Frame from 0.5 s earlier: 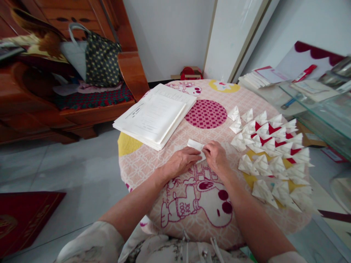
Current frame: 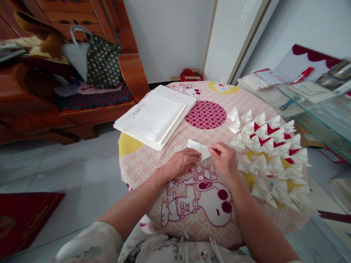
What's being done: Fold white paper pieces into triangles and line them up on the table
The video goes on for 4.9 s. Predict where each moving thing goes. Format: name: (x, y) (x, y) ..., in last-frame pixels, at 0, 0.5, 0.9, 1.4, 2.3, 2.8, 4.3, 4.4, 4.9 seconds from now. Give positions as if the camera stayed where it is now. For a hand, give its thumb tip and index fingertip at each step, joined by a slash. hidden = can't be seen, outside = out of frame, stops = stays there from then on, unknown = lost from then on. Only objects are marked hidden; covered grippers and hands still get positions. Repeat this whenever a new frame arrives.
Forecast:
right hand: (210, 150)/(207, 152) (204, 157)/(203, 159) (212, 155)/(212, 159) (206, 156)/(201, 157) (210, 150)/(206, 145) (212, 150)/(207, 147) (220, 152)/(211, 148) stops

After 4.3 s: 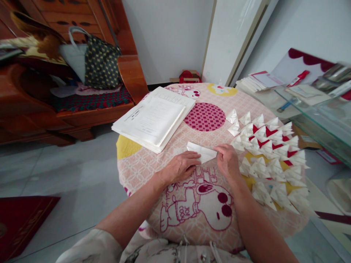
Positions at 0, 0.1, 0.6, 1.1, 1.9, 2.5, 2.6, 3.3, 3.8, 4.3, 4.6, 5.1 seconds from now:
small folded white paper piece: (202, 152) (202, 152) (202, 152) (202, 152) (201, 150) (196, 152) (196, 152) (195, 149) (194, 151) (196, 149) (199, 146) (202, 146)
left hand: (195, 167)/(202, 165) (194, 167)/(202, 165) (195, 167)/(202, 165) (194, 167)/(202, 165) (199, 164)/(204, 161) (196, 149)/(198, 159) (196, 149)/(199, 159) (198, 151)/(200, 159) (193, 145)/(197, 157) (195, 147)/(198, 155) (199, 147)/(202, 153) (200, 159)/(205, 160)
right hand: (219, 154)/(211, 150) (219, 154)/(211, 150) (218, 154)/(210, 152) (218, 154)/(210, 153) (209, 154)/(209, 143) (204, 159)/(197, 157) (204, 158)/(198, 156) (205, 157)/(197, 156) (205, 159)/(197, 156) (204, 158)/(198, 154) (205, 154)/(204, 140) (211, 149)/(208, 149)

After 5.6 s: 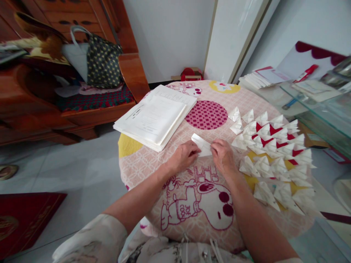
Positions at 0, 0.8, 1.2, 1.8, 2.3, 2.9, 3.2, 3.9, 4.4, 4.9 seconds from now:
left hand: (196, 154)/(202, 153) (197, 156)/(204, 153) (197, 156)/(205, 153) (196, 157)/(204, 149) (196, 157)/(206, 151) (195, 156)/(208, 145) (200, 157)/(206, 148) (203, 158)/(200, 148) stops
right hand: (213, 148)/(208, 150) (211, 146)/(205, 147) (209, 148)/(204, 150) (212, 148)/(207, 148) (209, 152)/(203, 155) (210, 154)/(206, 160) (210, 154)/(206, 160) (211, 155)/(205, 160) (222, 156)/(215, 158) (211, 150)/(202, 150)

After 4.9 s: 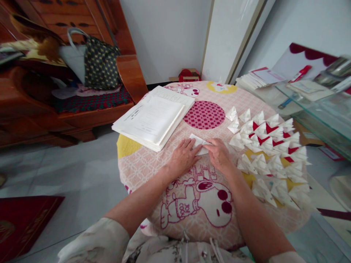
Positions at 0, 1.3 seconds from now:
right hand: (210, 149)/(201, 149) (216, 146)/(209, 143)

